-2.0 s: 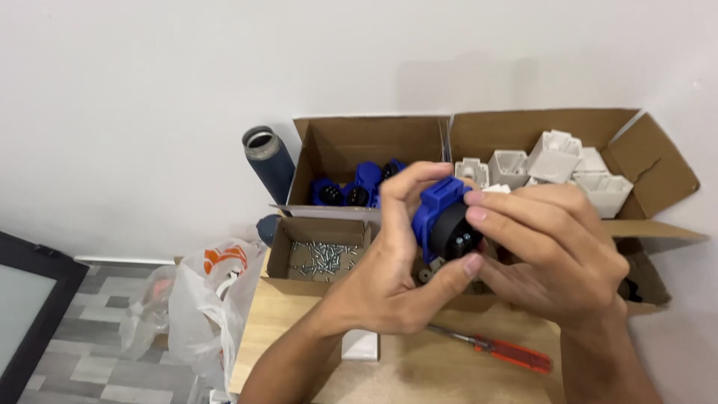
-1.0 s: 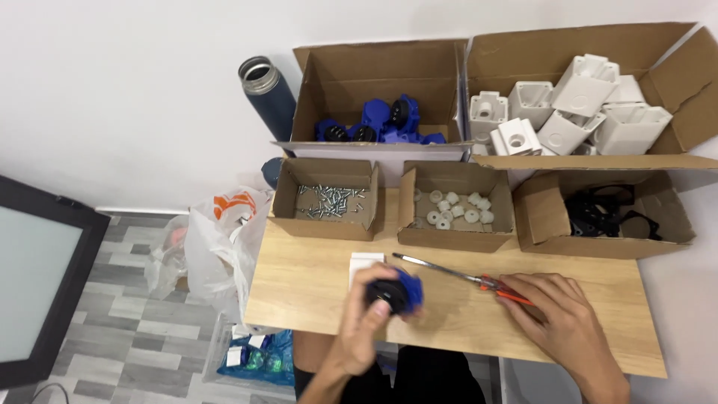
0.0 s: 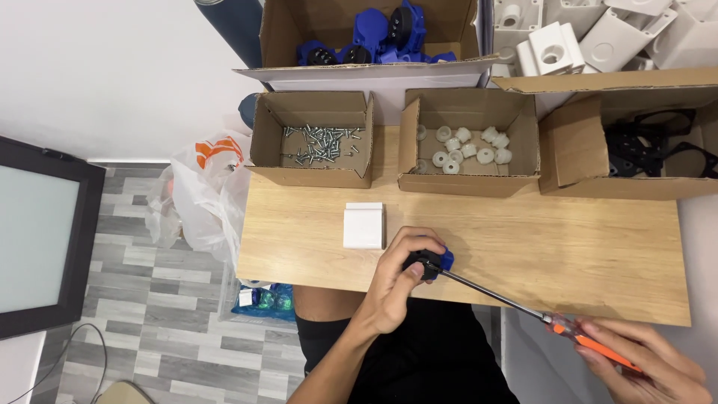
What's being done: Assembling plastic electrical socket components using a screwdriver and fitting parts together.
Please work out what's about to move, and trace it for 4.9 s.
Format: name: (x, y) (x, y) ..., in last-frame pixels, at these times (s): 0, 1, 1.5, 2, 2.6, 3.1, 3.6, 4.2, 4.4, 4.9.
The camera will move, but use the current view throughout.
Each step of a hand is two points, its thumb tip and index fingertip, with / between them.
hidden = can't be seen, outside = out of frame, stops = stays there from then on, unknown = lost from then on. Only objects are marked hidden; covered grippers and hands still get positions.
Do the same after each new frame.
orange-handled screwdriver: (558, 324) (557, 323) (583, 337) (560, 330) (560, 329) (563, 336) (561, 334) (562, 337) (556, 336) (600, 337)
left hand: (418, 265)/(442, 253) (421, 286)/(445, 260) (419, 278)/(434, 249) (423, 283)/(441, 253) (425, 285)/(443, 259) (424, 287)/(441, 255) (425, 287)/(442, 260) (427, 288)/(444, 259) (423, 288)/(442, 261) (428, 281)/(443, 242)
right hand: (579, 347)/(583, 322) (598, 333)/(581, 316) (623, 353)/(611, 327) (587, 354)/(587, 326) (594, 346)/(587, 323) (593, 356)/(592, 332) (596, 350)/(589, 327) (572, 360)/(587, 330) (576, 356)/(586, 326) (611, 359)/(635, 332)

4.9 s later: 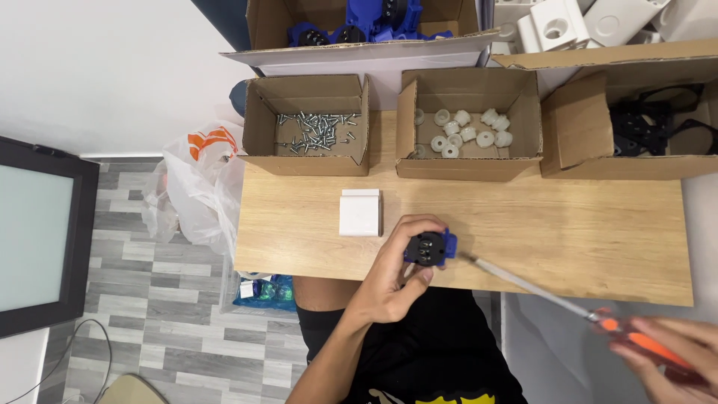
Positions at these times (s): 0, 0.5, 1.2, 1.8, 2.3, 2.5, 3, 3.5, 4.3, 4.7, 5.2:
blue and black socket with hinged lid: (431, 248) (429, 256) (423, 268) (451, 258) (448, 253) (449, 253) (459, 248) (464, 250) (458, 251) stops
orange-handled screwdriver: (602, 321) (548, 258) (503, 237) (508, 232) stops
left hand: (429, 270)/(443, 230) (430, 280)/(424, 225) (435, 308)/(422, 246) (459, 285)/(457, 248) (454, 282)/(446, 237) (453, 287)/(443, 237) (403, 252)/(433, 231) (400, 243)/(436, 244) (418, 263)/(433, 229) (428, 270)/(434, 228) (446, 282)/(437, 229)
right hand: (614, 343)/(638, 316) (558, 273)/(574, 259) (518, 255)/(525, 235) (453, 285)/(460, 230) (464, 275)/(455, 230) (470, 268)/(458, 227) (497, 247)/(470, 226) (503, 244)/(470, 224) (494, 245)/(463, 222) (488, 248)/(461, 224) (485, 255)/(462, 226)

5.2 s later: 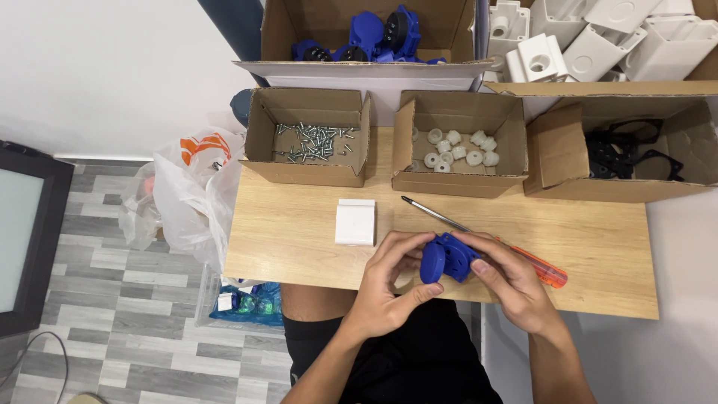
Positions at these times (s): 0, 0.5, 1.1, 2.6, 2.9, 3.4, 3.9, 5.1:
blue and black socket with hinged lid: (448, 258) (446, 257) (445, 257) (446, 259) (445, 259) (444, 265) (454, 258) (444, 289)
left hand: (442, 288)/(433, 237) (442, 288)/(433, 236) (438, 286)/(433, 236) (444, 290)/(433, 237) (445, 290)/(432, 235) (455, 284)/(433, 245) (454, 289)/(434, 234) (441, 317)/(439, 265)
right hand: (477, 263)/(455, 236) (476, 263)/(455, 236) (475, 263)/(454, 235) (474, 264)/(454, 235) (474, 265)/(456, 236) (472, 272)/(453, 244) (464, 273)/(458, 233) (457, 308)/(449, 310)

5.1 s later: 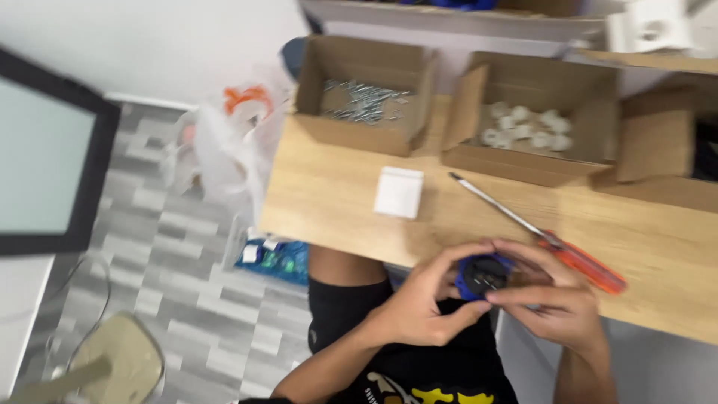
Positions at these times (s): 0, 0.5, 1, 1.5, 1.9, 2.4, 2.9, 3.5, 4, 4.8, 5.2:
blue and black socket with hinged lid: (484, 276) (320, 278) (279, 300) (394, 27) outside stops
white plastic socket housing: (398, 193) (398, 193) (398, 193) (398, 193) (398, 193) (410, 196) (455, 238) (458, 250) (465, 250) (475, 280) (454, 265)
left hand: (482, 305)/(488, 251) (291, 292)/(299, 256) (259, 286)/(276, 286) (390, 74)/outside (423, 76)/(413, 20) (432, 233)/(406, 169) (459, 285)/(451, 214) (433, 245)/(454, 211) (456, 289)/(454, 218) (462, 308)/(467, 233) (434, 289)/(450, 223)

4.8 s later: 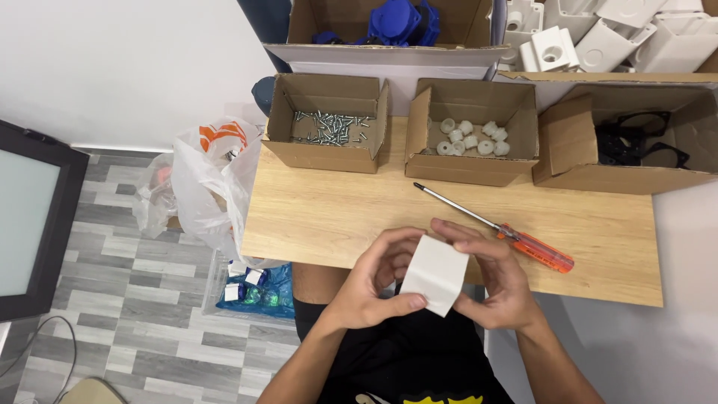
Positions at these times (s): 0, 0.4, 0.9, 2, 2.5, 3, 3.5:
white plastic socket housing: (434, 275) (414, 264) (422, 281) stops
left hand: (422, 300)/(421, 233) (396, 285)/(407, 226) (395, 275)/(422, 238) (399, 282)/(423, 242) (401, 282)/(418, 243) stops
right hand: (450, 290)/(459, 249) (430, 304)/(439, 247) (428, 316)/(418, 293) (435, 325)/(418, 308) (435, 331)/(425, 275) (437, 326)/(420, 309) (434, 323)/(438, 297)

